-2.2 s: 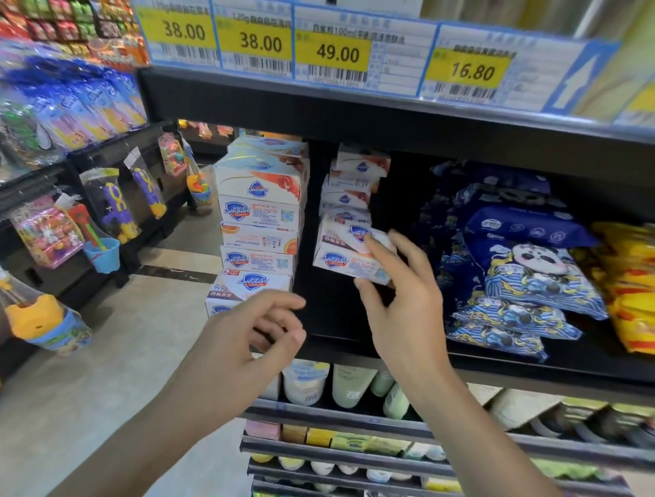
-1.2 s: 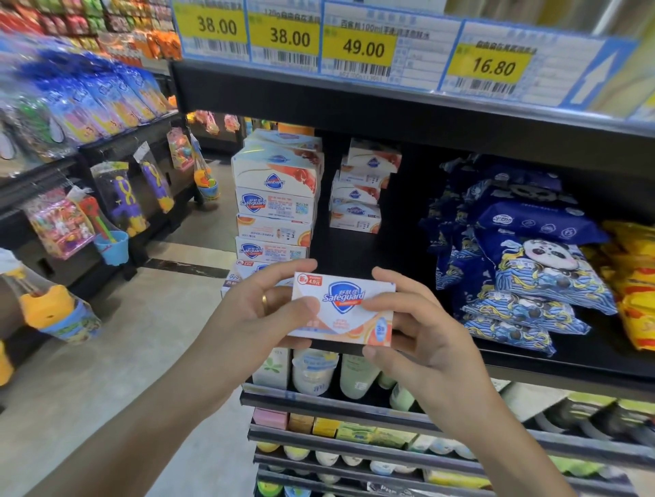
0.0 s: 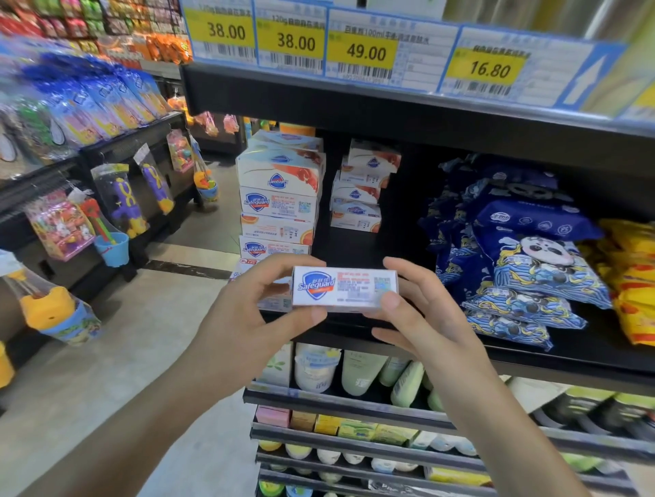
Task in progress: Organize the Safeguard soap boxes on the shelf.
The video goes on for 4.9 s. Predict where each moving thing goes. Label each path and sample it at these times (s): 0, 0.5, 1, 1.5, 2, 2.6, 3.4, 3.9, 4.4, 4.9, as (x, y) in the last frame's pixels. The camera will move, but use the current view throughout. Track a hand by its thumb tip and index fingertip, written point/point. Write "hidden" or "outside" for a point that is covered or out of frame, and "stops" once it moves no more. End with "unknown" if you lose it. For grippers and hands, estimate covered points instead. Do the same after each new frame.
white and orange Safeguard soap box: (345, 288) (332, 287) (331, 287) (337, 294) (334, 287) (321, 294) (266, 265) stops
white and orange Safeguard soap box: (356, 216) (356, 216) (356, 216) (356, 216) (356, 216) (356, 216) (356, 216) (356, 216) (351, 219) (358, 243)
left hand: (323, 317)/(323, 269) (313, 282)/(316, 267) (293, 256)/(305, 267) (312, 316)/(323, 266) (312, 309)/(310, 271) (300, 288)/(308, 282) (261, 338)/(280, 315) (291, 333)/(306, 317) (287, 334)/(305, 320) (286, 327)/(303, 317)
right hand: (385, 299)/(384, 260) (356, 331)/(370, 259) (358, 325)/(361, 289) (372, 302)/(355, 284) (376, 287)/(357, 277) (346, 337)/(351, 294) (287, 291)/(293, 258) (355, 239)/(361, 222) (356, 236)/(359, 212) (366, 265)/(371, 244)

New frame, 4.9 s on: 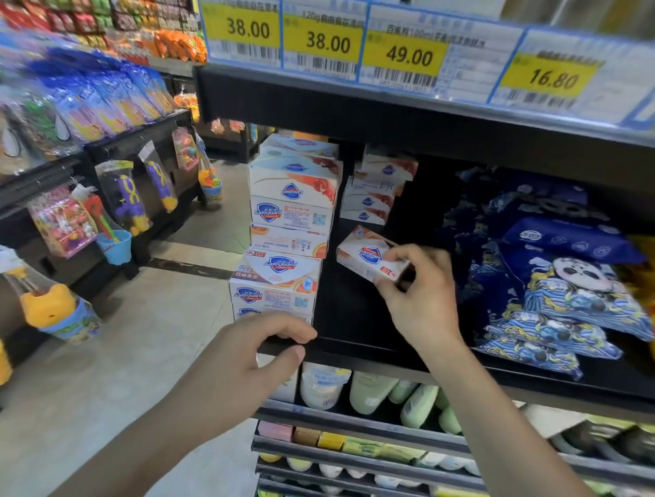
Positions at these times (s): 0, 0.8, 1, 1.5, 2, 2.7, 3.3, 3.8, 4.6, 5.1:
white and orange Safeguard soap box: (372, 256) (379, 341) (381, 338) (407, 333) (393, 324) (387, 307) (414, 290) (411, 298) (356, 306) (306, 267)
left hand: (296, 348)/(315, 339) (346, 334)/(343, 303) (344, 324)/(351, 307) (362, 355)/(374, 286) (358, 350)/(363, 304) (358, 315)/(362, 300) (362, 302)/(375, 277) (385, 318)/(378, 268) (324, 303)/(320, 294) (254, 330)/(271, 315)
right hand: (381, 280)/(386, 258) (392, 387)/(401, 347) (405, 384)/(414, 346) (454, 357)/(432, 318) (427, 330)/(411, 313) (409, 358)/(417, 302) (437, 319)/(437, 286) (463, 294)/(426, 292) (369, 353)/(377, 298) (330, 292)/(332, 255)

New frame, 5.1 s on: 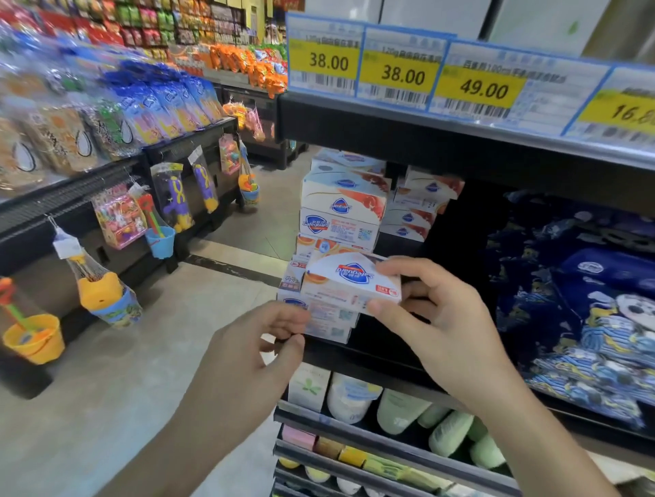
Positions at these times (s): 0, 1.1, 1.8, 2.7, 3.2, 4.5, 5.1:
white and orange Safeguard soap box: (351, 281) (324, 277) stops
white and red Safeguard soap box: (434, 184) (434, 184) (426, 180) (432, 354) (441, 351) (428, 346) (458, 352)
left hand: (296, 337)/(314, 325) (379, 369)/(397, 350) (367, 365)/(386, 350) (400, 351)/(396, 326) (364, 331)/(383, 316) (399, 338)/(403, 336) (391, 372)/(399, 301)
right hand: (373, 309)/(378, 272) (433, 221)/(453, 186) (451, 190)/(446, 174) (444, 413)/(448, 371) (470, 409)/(482, 360) (455, 402)/(462, 364) (498, 364)/(469, 338)

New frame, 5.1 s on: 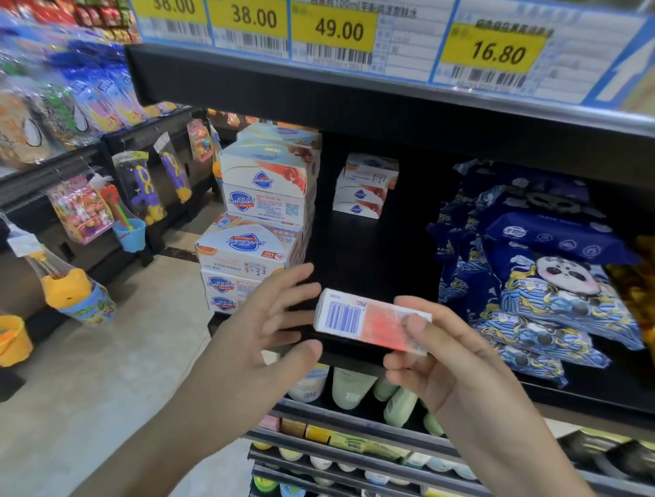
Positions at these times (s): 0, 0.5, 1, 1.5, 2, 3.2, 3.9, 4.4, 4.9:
white and red Safeguard soap box: (372, 322) (365, 324) (342, 325) (298, 247) (246, 222) stops
white and orange Safeguard soap box: (372, 170) (372, 170) (372, 170) (372, 170) (372, 170) (361, 173) (359, 335) (377, 338) (371, 344)
left hand: (311, 346)/(315, 274) (339, 343)/(340, 300) (314, 316)/(324, 304) (255, 350)/(273, 341) (277, 361)/(293, 337) (269, 352)/(284, 325) (331, 336)/(326, 308) (318, 307)/(334, 290) (336, 367)/(344, 304)
right hand: (405, 331)/(387, 308) (412, 315)/(379, 313) (360, 378)/(373, 299) (322, 280)/(334, 231) (261, 242)/(299, 224) (380, 177)/(379, 160) (371, 372)/(366, 327) (402, 399)/(418, 356) (415, 351)/(389, 332)

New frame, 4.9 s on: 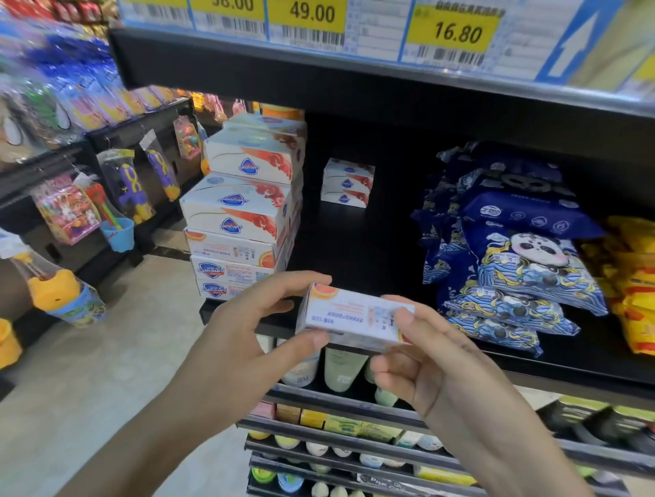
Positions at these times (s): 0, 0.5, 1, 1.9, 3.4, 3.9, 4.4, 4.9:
white and orange Safeguard soap box: (356, 319) (337, 310) (337, 308) (326, 313) (243, 177) (235, 177) stops
left hand: (323, 339)/(329, 280) (307, 312)/(313, 283) (304, 305)/(323, 296) (296, 330)/(301, 280) (255, 346)/(272, 320) (347, 332)/(364, 303) (358, 307)/(360, 290) (360, 305)/(361, 284)
right hand: (396, 320)/(373, 306) (366, 368)/(379, 281) (361, 351)/(364, 316) (368, 307)/(341, 295) (266, 198)/(274, 161) (350, 192)/(356, 179) (360, 200)/(363, 159) (360, 188)/(361, 163)

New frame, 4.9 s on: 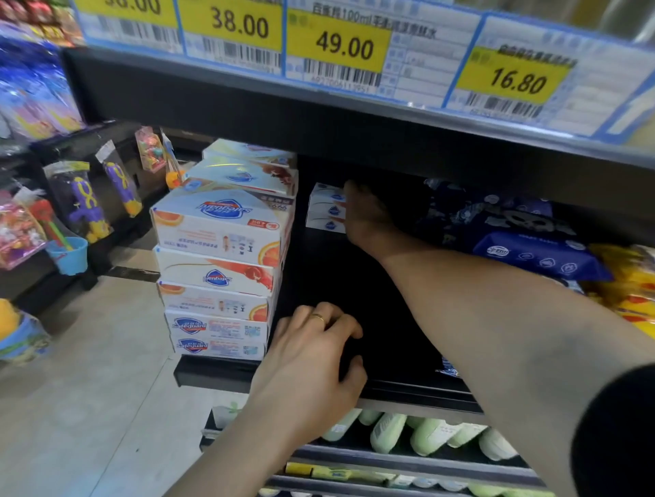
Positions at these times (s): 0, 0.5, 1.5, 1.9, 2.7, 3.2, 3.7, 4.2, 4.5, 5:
white and red Safeguard soap box: (330, 203) (332, 195) (446, 388) (462, 393) (483, 391) (438, 367) (434, 357) (445, 382) (449, 387) (422, 375)
left hand: (363, 355)/(362, 329) (363, 358)/(362, 334) (358, 375)/(358, 340) (347, 392)/(350, 319) (375, 375)/(372, 325) (357, 348)/(356, 330) (321, 341)/(338, 319) (356, 383)/(354, 324) (371, 379)/(357, 340) (352, 361)/(336, 342)
right hand: (349, 216)/(349, 190) (354, 219)/(355, 201) (415, 414)/(430, 374) (438, 408)/(443, 358) (458, 350)/(433, 318) (405, 405)/(411, 343) (424, 381)/(423, 329) (432, 352)/(398, 343) (443, 337)/(405, 324) (401, 405)/(414, 343)

